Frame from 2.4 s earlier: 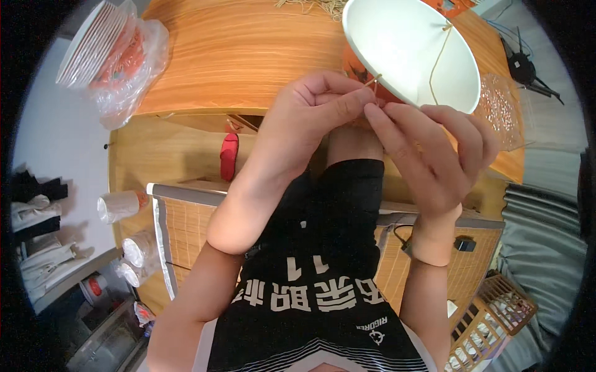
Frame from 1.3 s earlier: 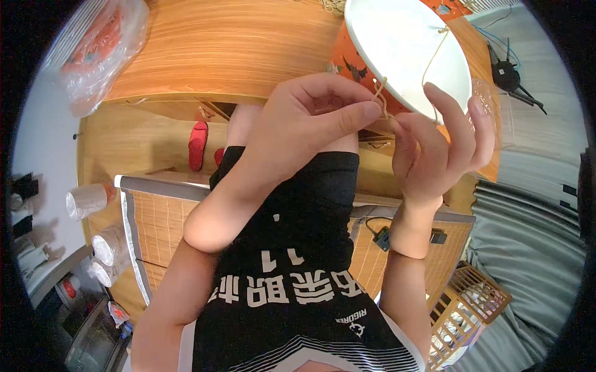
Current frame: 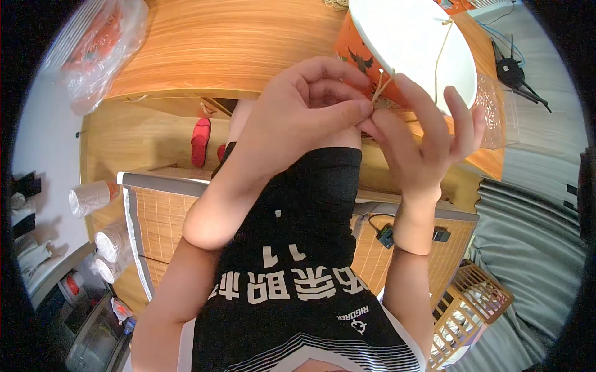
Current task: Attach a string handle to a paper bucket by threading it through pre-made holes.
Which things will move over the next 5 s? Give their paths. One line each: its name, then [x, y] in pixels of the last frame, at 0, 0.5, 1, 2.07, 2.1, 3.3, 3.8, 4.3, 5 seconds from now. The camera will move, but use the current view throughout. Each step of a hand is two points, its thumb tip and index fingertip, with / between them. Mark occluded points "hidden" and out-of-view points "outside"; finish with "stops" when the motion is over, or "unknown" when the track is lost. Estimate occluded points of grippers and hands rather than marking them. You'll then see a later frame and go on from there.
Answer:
orange paper bucket with white inside: [408, 56] [408, 56] [408, 56] [408, 56] [408, 56] [408, 56] [410, 46] [418, 48] [427, 50]
tan string: [436, 97] [434, 120] [435, 119] [448, 71] [449, 71] [456, 95] [458, 87] [474, 95] [500, 86]
left hand: [366, 107]/[366, 85] [372, 110]/[376, 101] [373, 124]/[372, 106] [362, 110]/[352, 95] [359, 106]/[348, 88] [357, 95]/[353, 66] [383, 68]/[392, 61] [405, 75]/[414, 68] [443, 71]/[446, 49]
right hand: [354, 121]/[379, 121] [372, 119]/[395, 118] [374, 117]/[392, 112] [386, 97]/[398, 96] [385, 96]/[398, 96] [382, 144]/[397, 142] [422, 129]/[426, 126] [441, 119]/[453, 128] [507, 78]/[514, 84]

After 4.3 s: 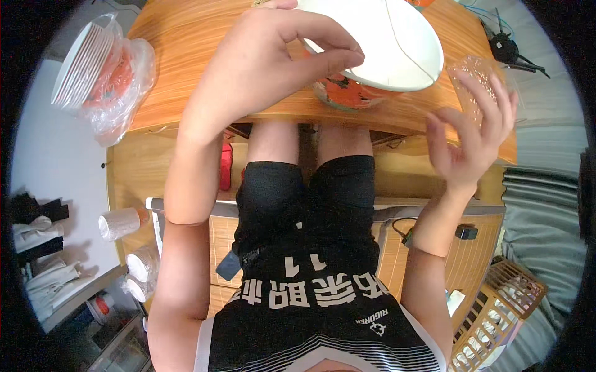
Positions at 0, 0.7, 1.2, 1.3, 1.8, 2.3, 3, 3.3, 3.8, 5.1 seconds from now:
orange paper bucket with white inside: [369, 48] [384, 47] [384, 47] [384, 47] [384, 47] [365, 40] [356, 58] stops
tan string: [428, 74] [459, 57] outside [301, 24] [303, 51] outside [275, 83] [280, 89] [273, 95] [262, 86]
left hand: [360, 76]/[366, 67] [402, 62]/[403, 40] outside/[300, 30] [226, 68]/[263, 82] outside outside/[313, 41] [224, 144]/[271, 143] [239, 157]/[283, 143] [239, 138]/[269, 133] [294, 125]/[297, 114]
right hand: [427, 109]/[440, 115] [460, 46]/[478, 51] [469, 24]/outside [427, 14]/outside [426, 16]/outside [414, 20]/[406, 11] [282, 203]/[292, 155] [257, 178]/[261, 157] [307, 170]/[313, 161] [387, 134]/[378, 144]

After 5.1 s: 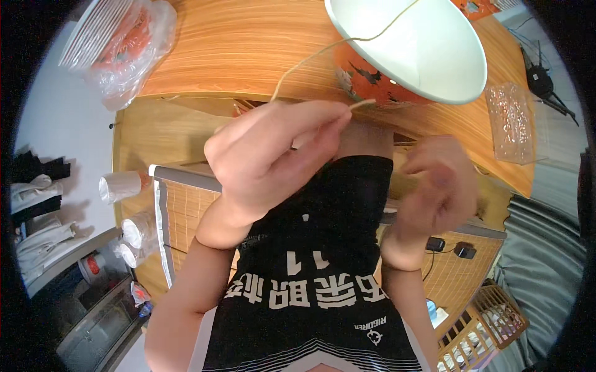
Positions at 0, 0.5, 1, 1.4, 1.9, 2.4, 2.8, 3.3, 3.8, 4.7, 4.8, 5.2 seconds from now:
orange paper bucket with white inside: [406, 48] [408, 51] [404, 52] [396, 38] [399, 40] [409, 62] stops
tan string: [294, 67] [307, 54] [301, 47] [306, 42] [325, 38] [337, 27] [340, 23] [334, 23] [359, 46] [312, 23] [313, 23] [317, 26]
left hand: [325, 118]/[332, 107] [364, 111]/[361, 108] [364, 104]/[360, 101] [369, 101]/[361, 94] [337, 107]/[329, 87] [370, 80]/[371, 87] [344, 86]/[345, 76] [345, 88]/[342, 78] [358, 86]/[353, 80] [348, 93]/[348, 87] [345, 91]/[345, 81] [341, 94]/[344, 79]
right hand: [429, 154]/[413, 158] [423, 97]/[424, 87] [417, 97]/[418, 87] [387, 72]/[376, 56] [415, 72]/[409, 50] [354, 137]/[340, 127] [346, 124]/[353, 95] [330, 68]/[313, 79] [325, 106]/[331, 96] [294, 98]/[308, 78] [301, 105]/[324, 80] [333, 108]/[352, 98]

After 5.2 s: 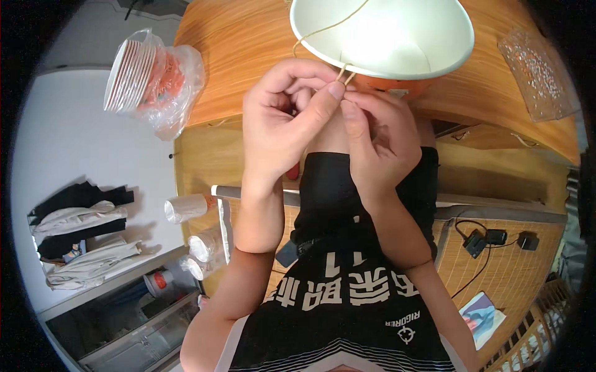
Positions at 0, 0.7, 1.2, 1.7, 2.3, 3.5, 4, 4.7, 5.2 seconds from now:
orange paper bucket with white inside: [382, 37] [373, 33] [364, 32] [366, 30] [350, 27] [338, 31] [327, 38] [337, 36] [330, 39]
tan string: [305, 37] [314, 35] [307, 40] [308, 39] [298, 45] [297, 31] [288, 27] [343, 69] [293, 30]
left hand: [338, 89]/[336, 75] [351, 90]/[345, 79] [356, 101]/[353, 87] [355, 102]/[351, 87] [340, 87]/[325, 72] [329, 90]/[314, 79] [309, 79]/[294, 75] [336, 91]/[324, 62] [313, 83]/[305, 65]
right hand: [338, 104]/[348, 90] [369, 94]/[370, 87] [361, 89]/[361, 77] [385, 93]/[358, 75] [380, 69]/[365, 65] [350, 83]/[348, 66] [334, 73]/[326, 53] [349, 56]/[340, 33] [350, 60]/[350, 55]

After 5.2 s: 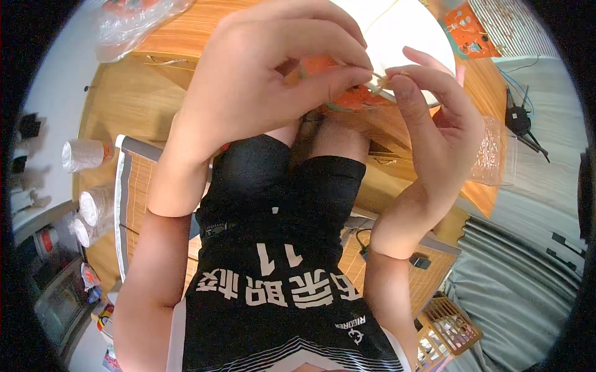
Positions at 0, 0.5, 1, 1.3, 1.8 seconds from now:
tan string: [372, 24] [382, 70] [396, 69] [394, 49] [380, 51]
left hand: [358, 79]/[362, 59] [380, 86]/[397, 78] [422, 74]/[433, 66] [396, 39]/[393, 32] [369, 31]/[361, 28]
right hand: [394, 81]/[392, 75] [384, 90]/[384, 85] [382, 87]/[383, 80] [379, 85]/[379, 79] [401, 89]/[403, 86]

